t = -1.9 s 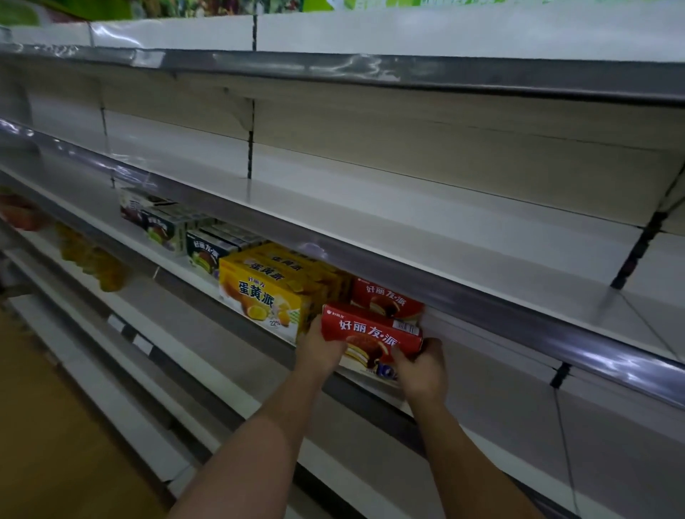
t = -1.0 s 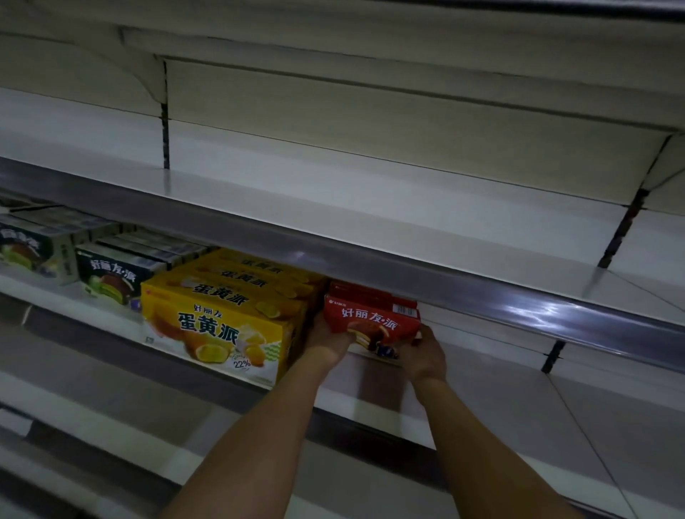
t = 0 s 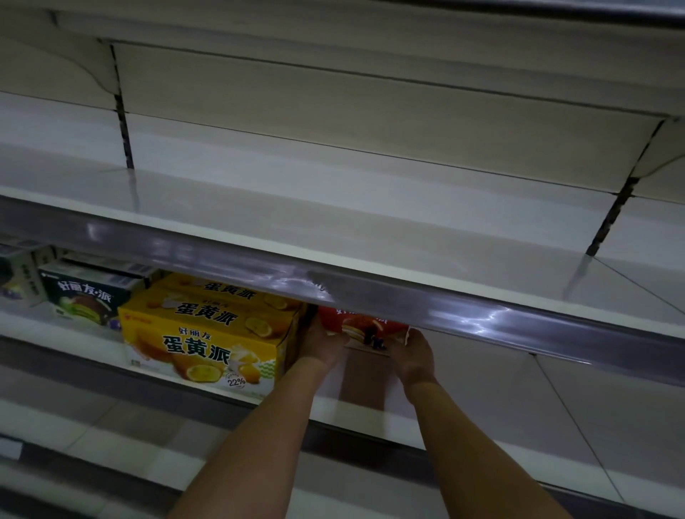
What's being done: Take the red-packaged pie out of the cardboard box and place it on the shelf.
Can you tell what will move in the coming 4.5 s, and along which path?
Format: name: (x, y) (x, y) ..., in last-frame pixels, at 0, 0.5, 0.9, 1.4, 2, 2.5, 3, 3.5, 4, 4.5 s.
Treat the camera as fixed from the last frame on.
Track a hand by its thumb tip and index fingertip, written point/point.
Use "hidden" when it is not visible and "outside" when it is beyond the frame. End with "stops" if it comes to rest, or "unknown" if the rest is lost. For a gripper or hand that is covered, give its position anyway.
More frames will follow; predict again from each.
left hand: (351, 337)/(335, 311) (344, 339)/(327, 322) (324, 376)/(308, 370) outside unknown
right hand: (386, 339)/(390, 339) (398, 342)/(393, 353) (396, 360)/(389, 354) outside/(268, 494) unknown

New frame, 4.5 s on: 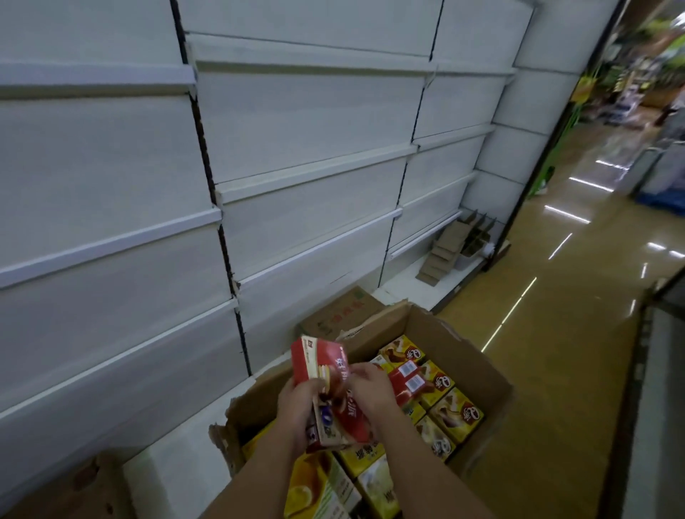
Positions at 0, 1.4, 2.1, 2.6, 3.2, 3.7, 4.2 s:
red chocolate pie box: (330, 393) (587, 473) outside hidden hidden hidden hidden
left hand: (327, 385)/(322, 381) (560, 409)/(545, 397) outside unknown
right hand: (346, 378)/(344, 371) (669, 491)/outside outside unknown

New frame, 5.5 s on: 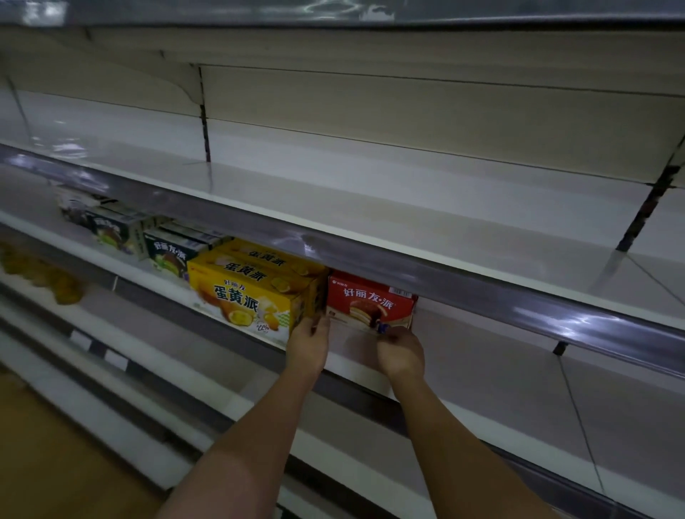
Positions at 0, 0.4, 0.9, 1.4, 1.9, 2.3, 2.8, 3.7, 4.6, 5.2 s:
left hand: (327, 318)/(331, 327) (249, 366)/(257, 373) outside outside unknown
right hand: (386, 340)/(379, 338) (318, 360)/(318, 354) (176, 482)/(174, 464) outside unknown

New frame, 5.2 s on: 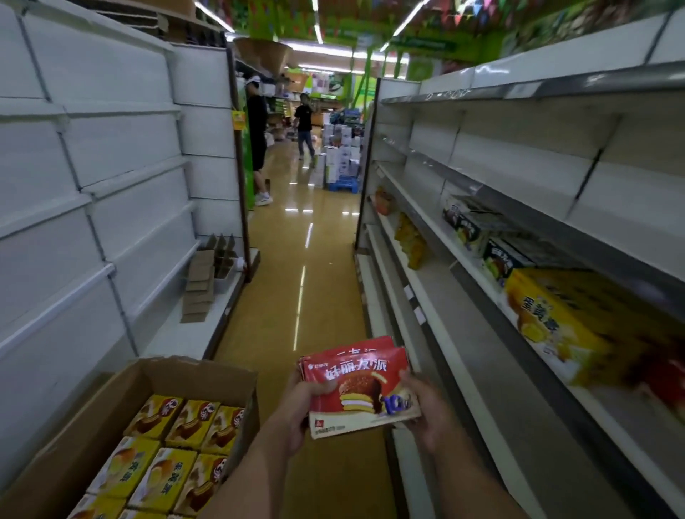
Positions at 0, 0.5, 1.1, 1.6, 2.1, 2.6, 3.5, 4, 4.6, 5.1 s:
pair of red chocolate pie boxes: (359, 388) (485, 425) (660, 461) outside outside outside outside outside stops
left hand: (344, 392)/(328, 373) (464, 408)/(447, 372) (604, 445)/(592, 390) (640, 420)/(655, 383) (651, 402)/(660, 375) (662, 401)/(655, 373) (656, 410)/(624, 381) (648, 404)/(658, 398) (642, 396)/(641, 389) (577, 384)/(574, 381)
right hand: (387, 370)/(399, 378) (493, 441)/(526, 424) outside outside outside outside outside outside outside outside

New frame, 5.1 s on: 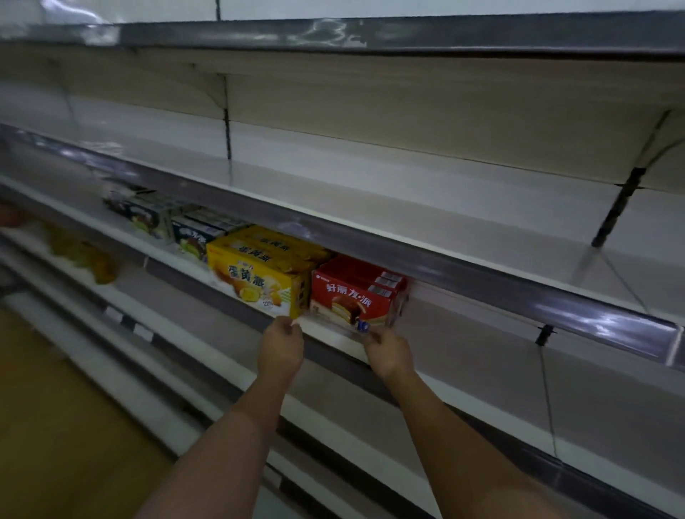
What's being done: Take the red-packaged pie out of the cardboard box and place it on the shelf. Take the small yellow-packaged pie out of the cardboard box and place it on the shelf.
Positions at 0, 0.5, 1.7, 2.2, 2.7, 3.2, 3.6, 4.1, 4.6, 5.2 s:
left hand: (290, 323)/(288, 320) (223, 383)/(231, 384) outside unknown
right hand: (371, 334)/(365, 344) (305, 379)/(308, 373) outside unknown

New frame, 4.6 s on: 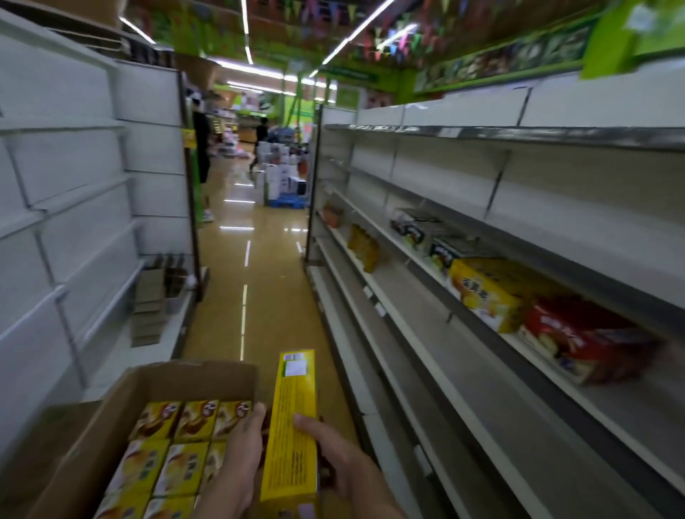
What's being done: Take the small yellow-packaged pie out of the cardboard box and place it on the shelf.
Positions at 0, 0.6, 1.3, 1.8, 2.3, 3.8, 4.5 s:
yellow egg-yolk pie box: (291, 430) (369, 462) (618, 473) outside outside (502, 271) (501, 271)
left hand: (263, 410)/(280, 416) (373, 444)/(347, 436) (560, 445)/(484, 412) (674, 448)/(669, 458) (633, 382)/(619, 378) (482, 263)/(464, 252) (546, 323)/(538, 309)
right hand: (287, 423)/(282, 428) (384, 445)/(384, 451) (650, 481)/(617, 478) outside outside (541, 293)/(539, 294) (596, 356)/(635, 359)

